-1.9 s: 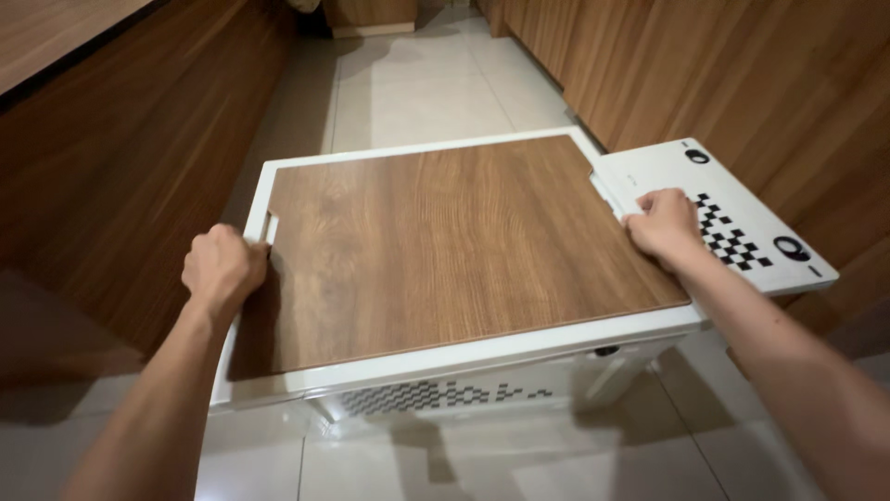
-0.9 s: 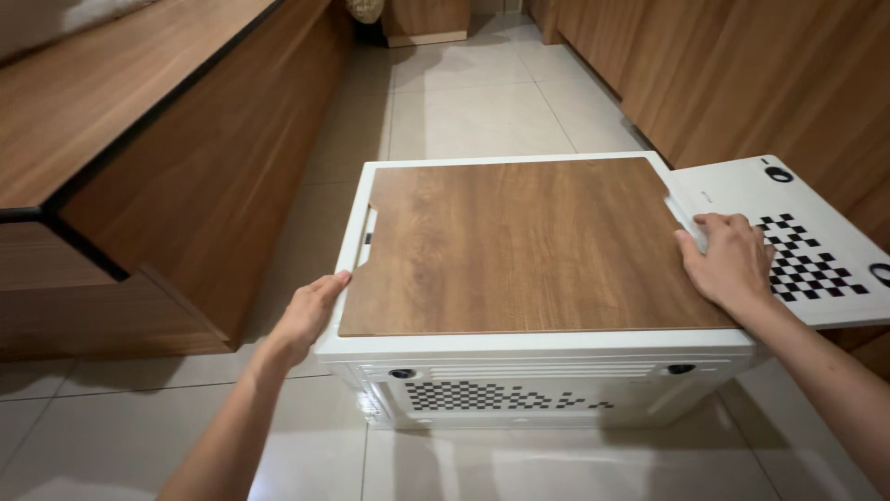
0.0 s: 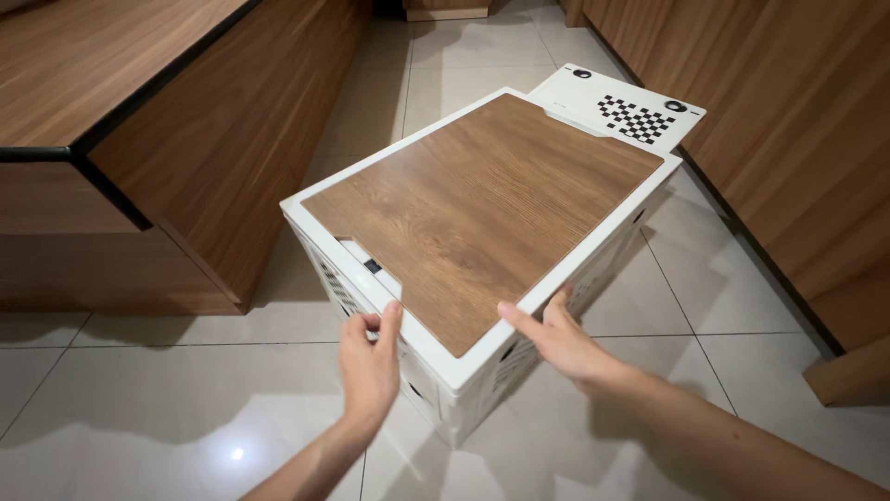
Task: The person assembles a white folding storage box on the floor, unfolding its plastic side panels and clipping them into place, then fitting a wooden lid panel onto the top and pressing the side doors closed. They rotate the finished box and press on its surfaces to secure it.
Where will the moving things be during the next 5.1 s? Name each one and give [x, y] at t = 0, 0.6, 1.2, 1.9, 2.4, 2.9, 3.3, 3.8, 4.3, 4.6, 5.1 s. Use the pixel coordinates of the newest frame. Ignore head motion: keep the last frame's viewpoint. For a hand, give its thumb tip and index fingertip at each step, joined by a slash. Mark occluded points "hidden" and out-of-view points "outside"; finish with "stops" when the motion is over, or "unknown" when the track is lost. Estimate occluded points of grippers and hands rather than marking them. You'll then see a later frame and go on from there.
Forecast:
white folding storage box with wooden lid: [484, 230] [540, 225] [537, 232] [541, 236] [535, 250] [538, 253] [547, 255] [545, 257] [531, 257] stops
left hand: [395, 308]/[385, 330] [605, 379]/[568, 341] [453, 404]/[450, 373] [435, 443]/[442, 405] [395, 443]/[401, 441] [383, 426]/[404, 424] [392, 434]/[413, 427] [345, 428]/[393, 436] [383, 368]/[408, 389] [396, 367]/[402, 369] [393, 379]/[406, 380]
right hand: [510, 301]/[556, 271] [677, 249]/[663, 251] [568, 443]/[560, 402] outside/[554, 447] outside/[587, 500] [610, 494]/[602, 449] outside/[648, 490] outside/[621, 454] [650, 470]/[629, 459] [677, 447]/[642, 428] [670, 456]/[635, 427]

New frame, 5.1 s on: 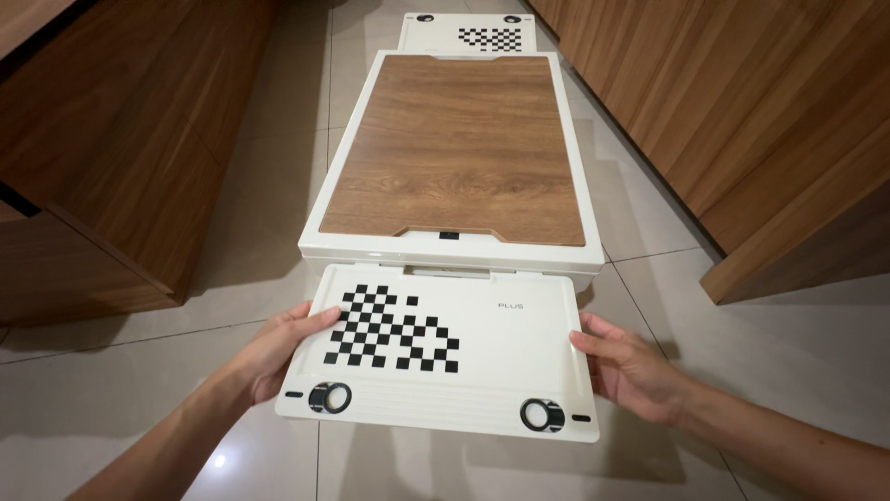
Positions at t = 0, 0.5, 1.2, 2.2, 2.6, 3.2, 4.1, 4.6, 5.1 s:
white folding storage box with wooden lid: [455, 195] [457, 197] [457, 198] [458, 198] [458, 197] [459, 198] [420, 218] [470, 214] [495, 226]
left hand: [336, 314]/[351, 316] [335, 332]/[339, 324] [336, 334]/[340, 319] [331, 324]/[309, 303] [415, 350]/[390, 279] [455, 324]/[407, 248] [332, 225]/[272, 215] [376, 199]/[329, 175] [385, 212]/[358, 190]
right hand: [574, 331]/[551, 319] [570, 342]/[548, 338] [567, 351]/[550, 343] [561, 340]/[577, 312] [547, 349]/[570, 321] [574, 216]/[560, 246] [552, 169]/[572, 139] [622, 186]/[673, 183] [654, 214]/[711, 210]

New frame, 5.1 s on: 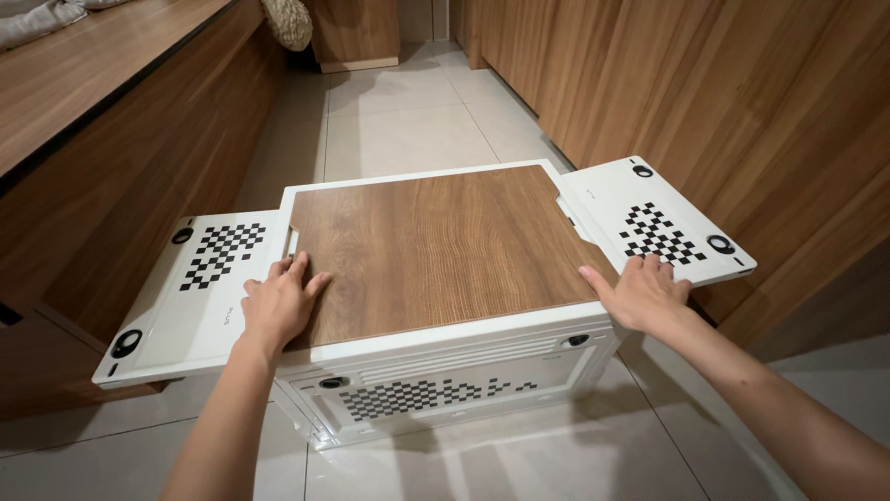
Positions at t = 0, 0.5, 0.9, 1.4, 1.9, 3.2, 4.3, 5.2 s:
left hand: [329, 276]/[306, 255] [309, 309]/[282, 292] [379, 309]/[346, 263] [405, 301]/[366, 253] [403, 304]/[363, 257] unknown
right hand: [584, 270]/[638, 264] [565, 267]/[598, 233] [473, 326]/[484, 254] [428, 302]/[454, 239] [430, 304]/[453, 243] outside [582, 275]/[617, 248] [591, 298]/[605, 255]

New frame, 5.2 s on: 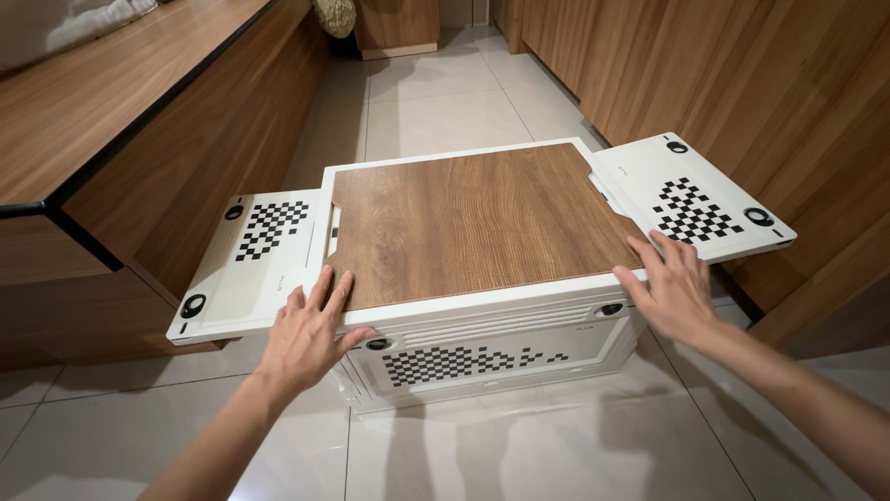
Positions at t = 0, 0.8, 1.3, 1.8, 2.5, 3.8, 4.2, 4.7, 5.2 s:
white folding storage box with wooden lid: [481, 259] [480, 261] [483, 264] [493, 257] [523, 261] [569, 257] [540, 250] [527, 251] [532, 253]
left hand: [371, 333]/[347, 269] [410, 393]/[392, 353] [422, 484]/[397, 455] [412, 383]/[390, 348] [434, 335]/[432, 315] [353, 288]/[316, 251] [260, 309]/[240, 325] [257, 327]/[238, 344] [250, 312]/[210, 315]
right hand: [618, 272]/[632, 236] [577, 349]/[598, 323] [633, 431]/[627, 440] [608, 318]/[625, 307] [650, 309]/[696, 254] [680, 344]/[711, 267] [613, 370]/[638, 274] [592, 350]/[614, 259] [626, 310]/[635, 259]

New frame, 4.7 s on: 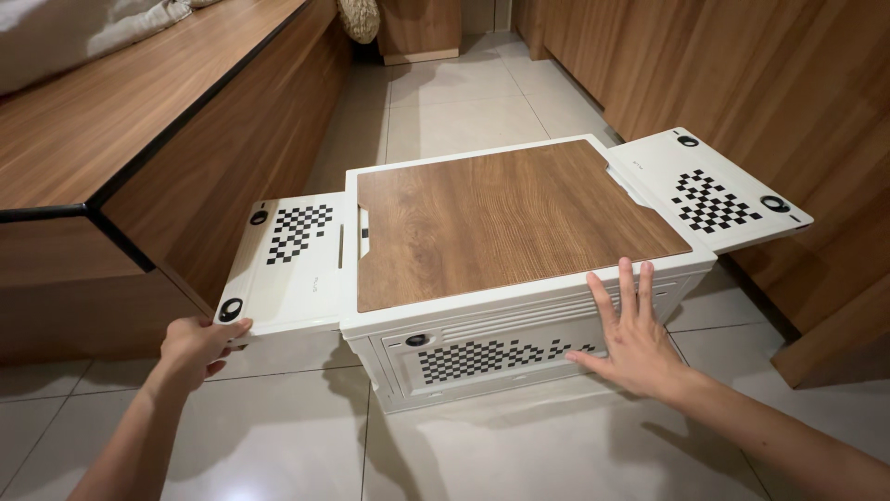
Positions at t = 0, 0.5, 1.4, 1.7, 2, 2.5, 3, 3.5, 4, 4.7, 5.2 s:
white folding storage box with wooden lid: [512, 257] [516, 260] [520, 262] [518, 263] [515, 261] [514, 267] [505, 272] [498, 272] [503, 274] [468, 273] [484, 274]
left hand: [249, 324]/[230, 339] [241, 309]/[205, 312] [373, 281]/[351, 280] [387, 292]/[375, 269] [390, 292]/[377, 265] [374, 292]/[369, 265] [365, 292]/[360, 266] [363, 295]/[358, 269] [367, 292]/[360, 265] [518, 290]/[519, 282] [715, 361]/[719, 307]
right hand: [570, 358]/[592, 268] [604, 320]/[613, 269] [603, 326]/[615, 267] [658, 263]/[694, 231] [790, 234]/[799, 246] [778, 270]/[764, 269] [715, 289]/[696, 290] [705, 312]/[682, 336] [712, 309]/[701, 316] [753, 326]/[733, 341] [775, 309]/[750, 299]

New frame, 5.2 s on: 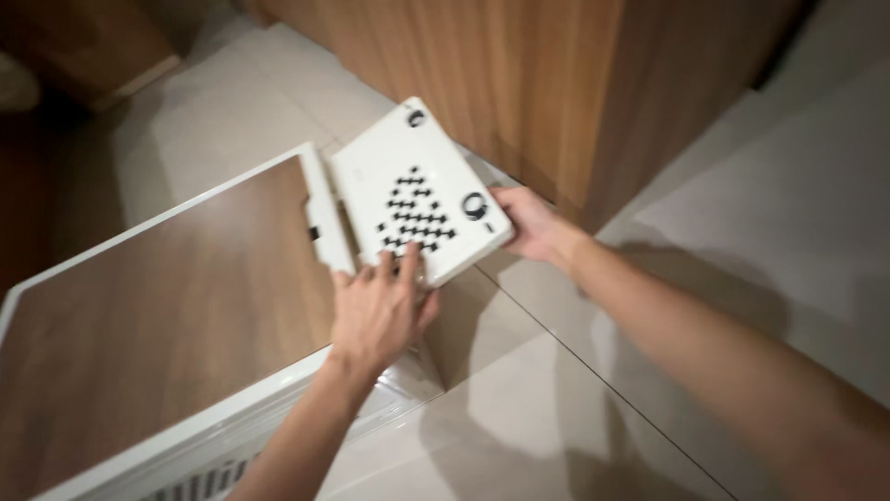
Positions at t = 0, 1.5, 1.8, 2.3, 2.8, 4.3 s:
white folding storage box with wooden lid: [188, 348] [210, 335] [219, 325] [229, 323] [216, 332] [239, 317]
left hand: [431, 298]/[410, 246] [445, 295]/[441, 271] [453, 329]/[446, 303] [340, 352]/[330, 302] [416, 280]/[410, 219] [283, 316]/[273, 289]
right hand: [488, 200]/[469, 201] [479, 287]/[472, 287] [493, 266]/[485, 279] [531, 190]/[510, 199] [470, 215]/[473, 200] [437, 241]/[430, 265]

